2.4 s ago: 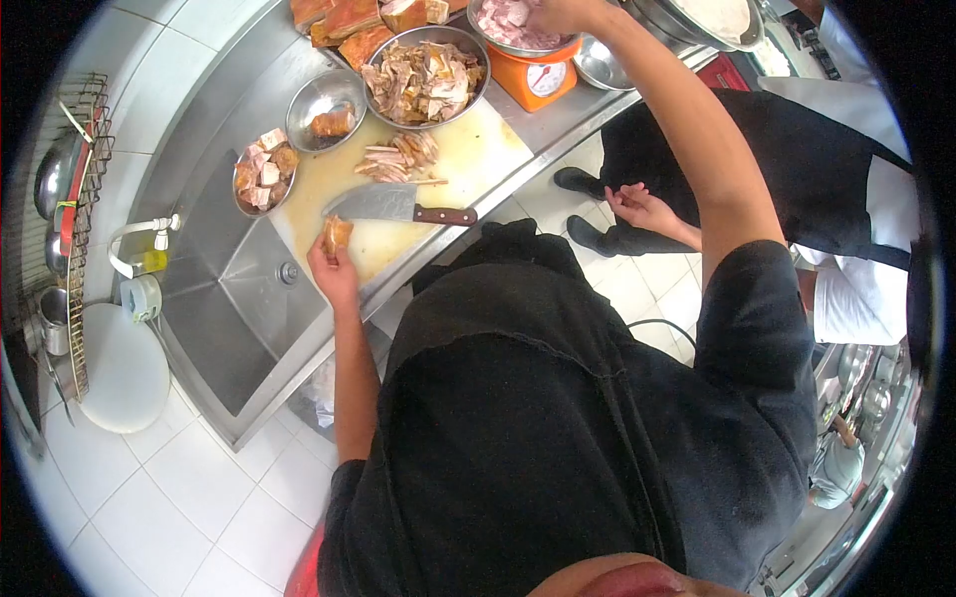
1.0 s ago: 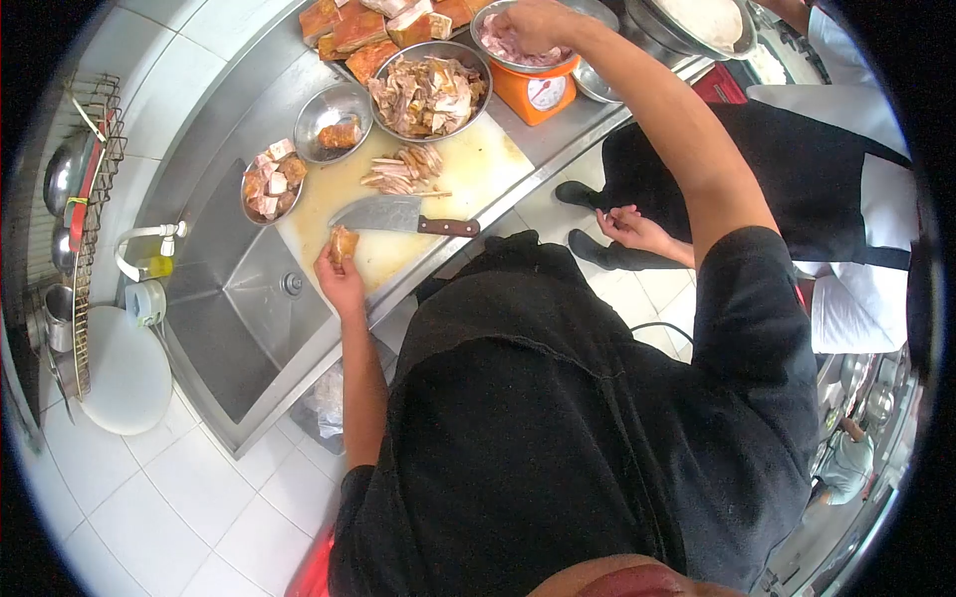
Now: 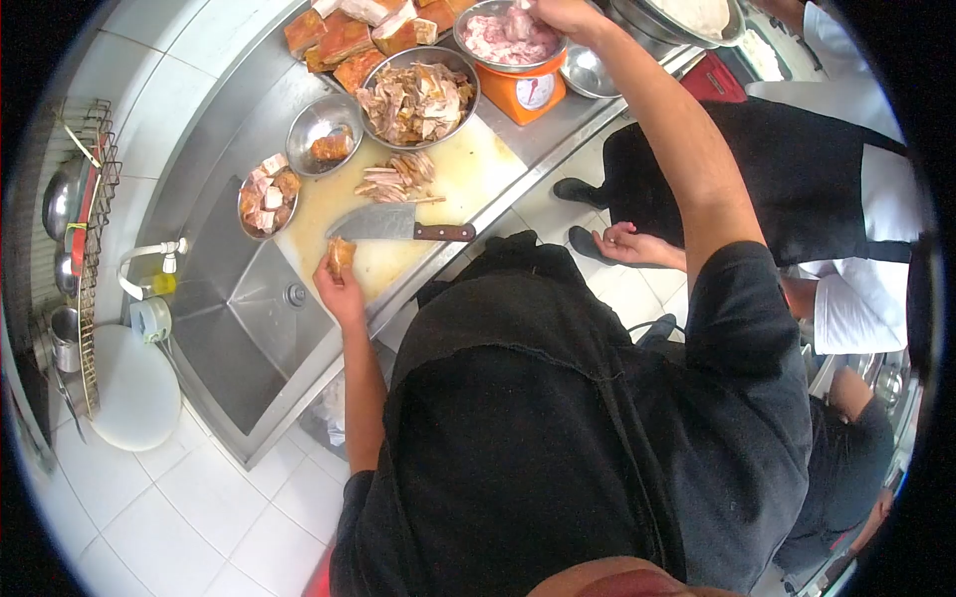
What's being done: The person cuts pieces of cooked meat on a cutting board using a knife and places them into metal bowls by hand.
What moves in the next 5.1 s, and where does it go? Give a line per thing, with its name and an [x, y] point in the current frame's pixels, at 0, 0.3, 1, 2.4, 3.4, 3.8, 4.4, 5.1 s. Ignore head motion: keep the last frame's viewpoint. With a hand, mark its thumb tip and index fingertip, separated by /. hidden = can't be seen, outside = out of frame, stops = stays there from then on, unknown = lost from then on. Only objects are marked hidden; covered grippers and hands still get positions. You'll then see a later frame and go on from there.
large knife with wooden handle: [397, 224] [397, 224] [397, 224] [397, 224] [393, 212] [400, 222] [396, 223] [363, 234]
chunk of cooked pork with browned skin: [341, 254] [341, 254] [340, 253] [341, 253] [338, 255] [311, 249] [309, 248] [335, 250]
handful of raw pink meat: [523, 19] [536, 14] hidden outside hidden hidden hidden hidden
left hand: [343, 265]/[327, 254] [344, 267]/[328, 255] [343, 264]/[326, 254] [345, 266]/[327, 253] [338, 266]/[325, 260] [301, 263]/[304, 258] [307, 261]/[303, 258] [342, 264]/[327, 256]
right hand: [515, 1]/[512, 4] [535, 21]/[527, 23] [535, 0]/[537, 2] outside [418, 235]/[409, 218] [416, 239]/[422, 229] [421, 234]/[421, 222] [385, 246]/[355, 227]

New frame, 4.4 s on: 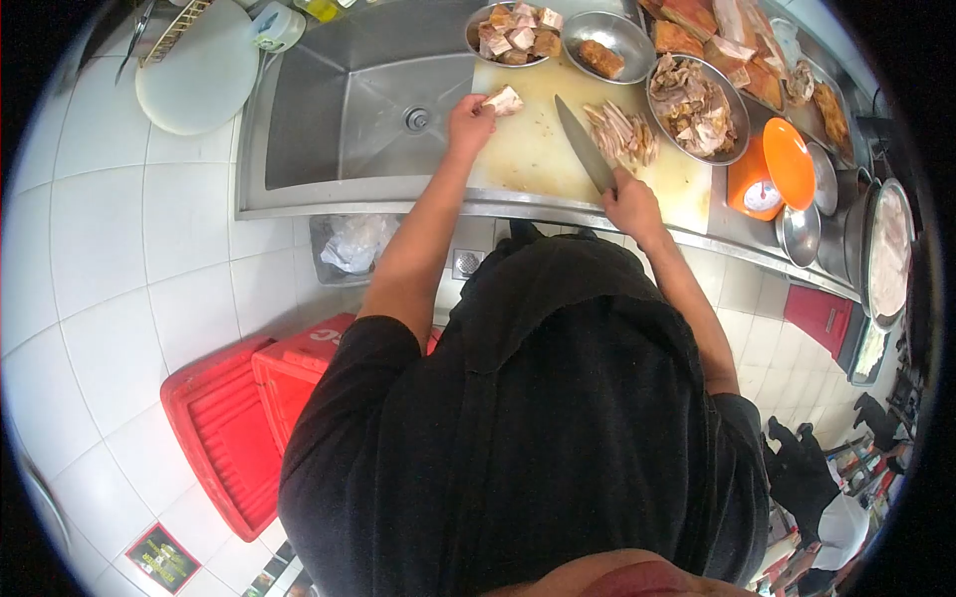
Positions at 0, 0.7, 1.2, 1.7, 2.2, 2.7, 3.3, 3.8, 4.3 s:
large knife with wooden handle: [593, 161] [572, 142] [555, 138] [547, 131] [597, 164] [584, 169] [586, 187] [586, 198] [567, 185]
chunk of cooked pork with browned skin: [503, 101] [535, 127] [534, 128] [530, 132] [535, 124] [532, 132] [532, 144] [526, 150] [534, 134]
left hand: [492, 108]/[489, 102] [528, 142]/[524, 124] [529, 134]/[529, 121] [529, 131]/[527, 122] [526, 129]/[522, 113] [518, 131]/[516, 124] [506, 143]/[503, 130] [490, 153]/[483, 140] [489, 153]/[486, 144]
right hand: [610, 191]/[617, 183] [590, 172]/[584, 134] [584, 177]/[556, 126] [571, 151]/[540, 110] [610, 175]/[602, 134] [597, 188]/[595, 145] [603, 207]/[589, 163] [608, 222]/[589, 178] [586, 203]/[566, 164]

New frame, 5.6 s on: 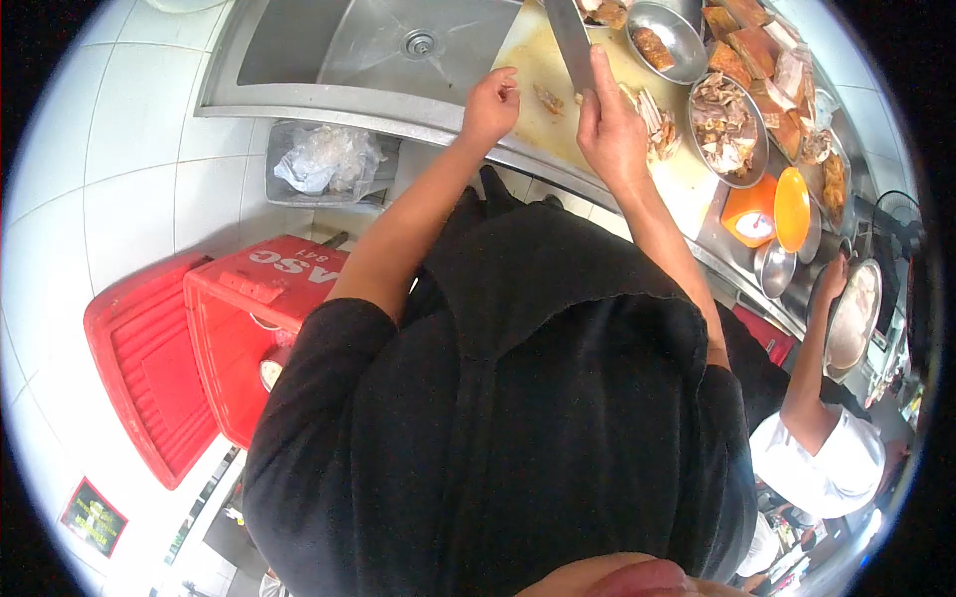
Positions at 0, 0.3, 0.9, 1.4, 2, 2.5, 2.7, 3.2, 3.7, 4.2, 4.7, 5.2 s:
large knife with wooden handle: [577, 60] [553, 93] [548, 95] [628, 117] [675, 162] [659, 177] [602, 182] [639, 151] [559, 102] [550, 99] [556, 105] [584, 82]
thin strip of cooked pork: [548, 100] [548, 100] [551, 104] [553, 107] [574, 114] [593, 122] [593, 122] [562, 113] [548, 115] [551, 109] [554, 104] [556, 100]
left hand: [513, 92]/[516, 73] [506, 103]/[505, 87] [507, 108]/[505, 92] [545, 109]/[551, 89] [606, 117]/[618, 102] [582, 94]/[583, 88] [548, 94]/[553, 85] [543, 130]/[556, 118] [539, 133]/[545, 127] [540, 134]/[543, 130] [541, 135]/[541, 130] [528, 133]/[531, 127]
right hand: [588, 107]/[589, 51] [574, 120]/[559, 73] [565, 129]/[555, 81] [634, 139]/[653, 96] [671, 186]/[703, 154] [662, 207]/[682, 164] [617, 202]/[609, 157] [643, 184]/[655, 135] [576, 133]/[566, 83] [569, 138]/[561, 85] [569, 142]/[568, 89] [596, 115]/[604, 57]

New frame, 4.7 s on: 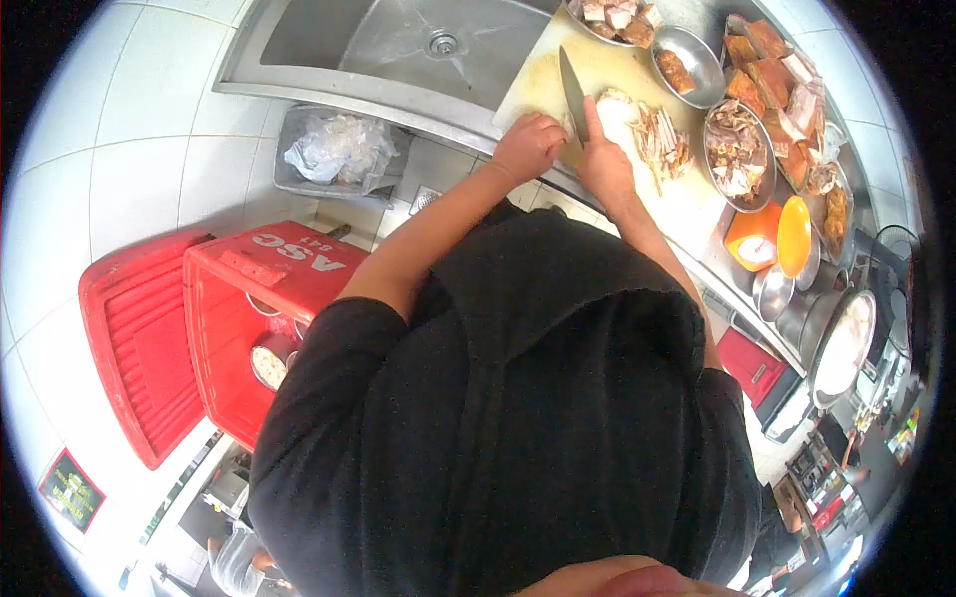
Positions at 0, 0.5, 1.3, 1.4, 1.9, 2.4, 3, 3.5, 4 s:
large knife with wooden handle: [578, 116] [611, 96] [572, 119] [578, 127] [664, 136] [679, 176] [677, 171] [587, 166] [676, 185]
chunk of cooked pork with browned skin: [615, 109] [615, 109] [615, 109] [615, 109] [615, 109] [621, 107] [620, 105] [566, 54] [560, 54]
thin strip of cooked pork: [575, 116] [577, 111] [577, 111] [577, 111] [577, 111] [577, 111] [577, 111] [577, 111] [653, 136]
left hand: [561, 144]/[561, 139] [549, 141]/[552, 135] [540, 140]/[543, 133] [540, 139]/[543, 130] [579, 120]/[585, 103] [612, 115]/[626, 103] [608, 106]/[622, 97] [568, 48]/[563, 35] [558, 52]/[567, 40]
right hand: [588, 153]/[592, 102] [619, 130]/[632, 75] [583, 150]/[586, 101] [584, 142]/[590, 95] [663, 148]/[696, 111] [672, 197]/[705, 168] [670, 196]/[699, 161] [602, 189]/[597, 138] [680, 203]/[696, 163]

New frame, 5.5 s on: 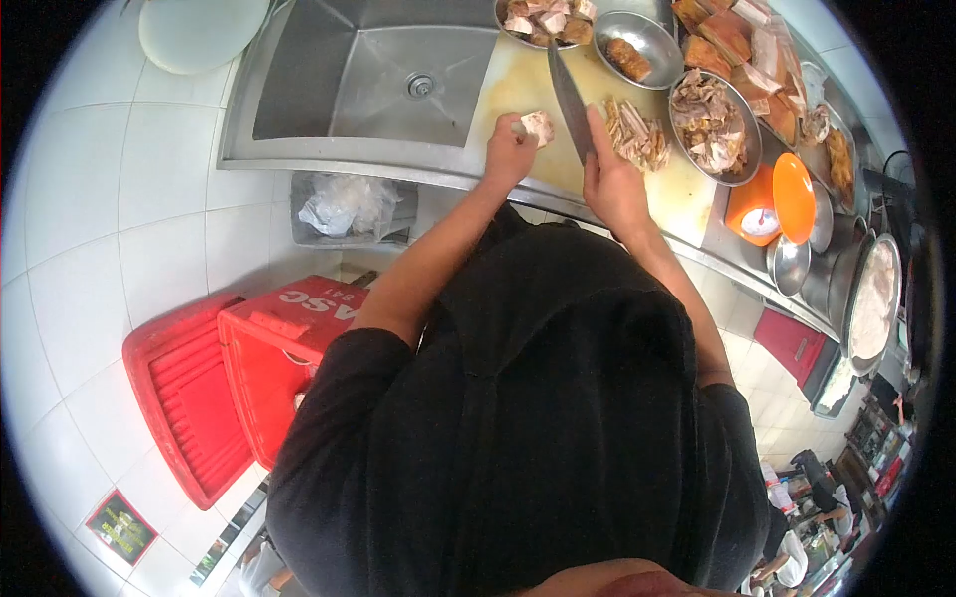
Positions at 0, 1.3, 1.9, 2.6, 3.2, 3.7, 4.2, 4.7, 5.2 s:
large knife with wooden handle: [578, 127] [551, 130] [558, 139] [552, 151] [569, 151] [597, 161] [586, 163] stops
chunk of cooked pork with browned skin: [536, 128] [536, 131] [541, 135] [530, 136] [542, 138] [549, 141] [553, 148] [528, 145] [522, 143]
left hand: [533, 137]/[517, 118] [535, 132]/[527, 118] [539, 135]/[537, 127] [532, 134]/[531, 130] [536, 134]/[531, 127] [550, 138]/[534, 131] [549, 136]/[536, 127] [519, 134]/[518, 130] [510, 139]/[507, 130]
right hand: [593, 163]/[595, 109] [568, 162]/[560, 112] [576, 162]/[567, 115] [570, 172]/[557, 122] [574, 169]/[576, 129] [606, 171]/[611, 139] [600, 202]/[592, 150] [605, 206]/[604, 160] [606, 198]/[605, 155]

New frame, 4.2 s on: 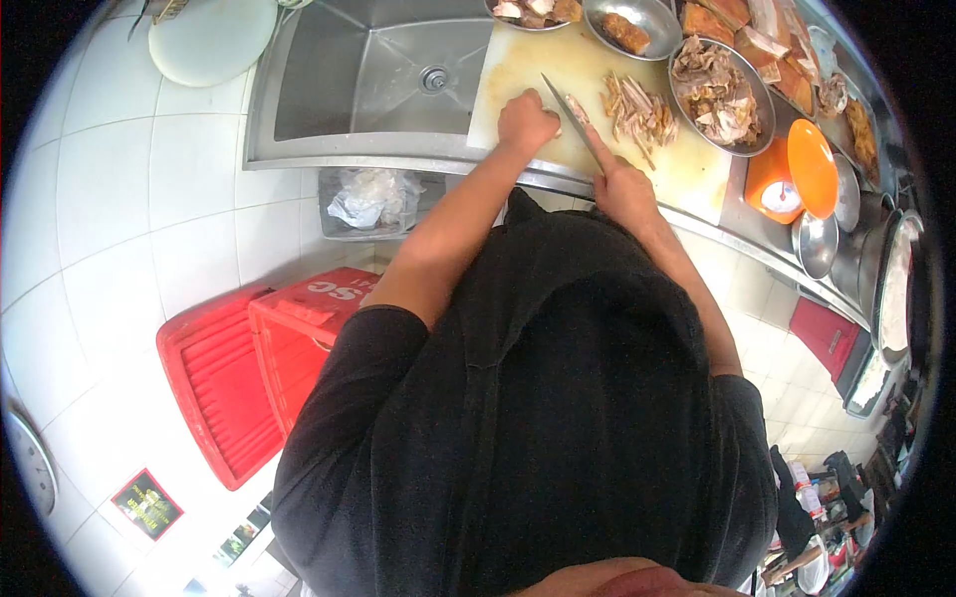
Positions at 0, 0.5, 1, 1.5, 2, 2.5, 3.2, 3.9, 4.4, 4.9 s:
large knife with wooden handle: [586, 140] [591, 141] [587, 136] [544, 139] [537, 136] [541, 138] [573, 139] [596, 163] [607, 125] [586, 115]
chunk of cooked pork with browned skin: [554, 128] [529, 127] [522, 125] [525, 133] [523, 132] [527, 131] [553, 111] [557, 116] [565, 125] [567, 123]
left hand: [550, 117]/[537, 109] [522, 118]/[520, 114] [512, 123]/[508, 114] [517, 133]/[519, 126] [515, 128]/[513, 128] [515, 126]/[514, 129] [553, 133]/[553, 120] [547, 120]/[550, 105] [562, 115]/[565, 105] [566, 114]/[566, 112]
right hand: [603, 180]/[590, 126] [610, 183]/[604, 136] [610, 175]/[605, 130] [580, 182]/[559, 140] [566, 171]/[546, 130] [565, 166]/[548, 121] [602, 184]/[595, 162] [627, 200]/[614, 175] [627, 163]/[624, 119] [609, 150]/[594, 112]

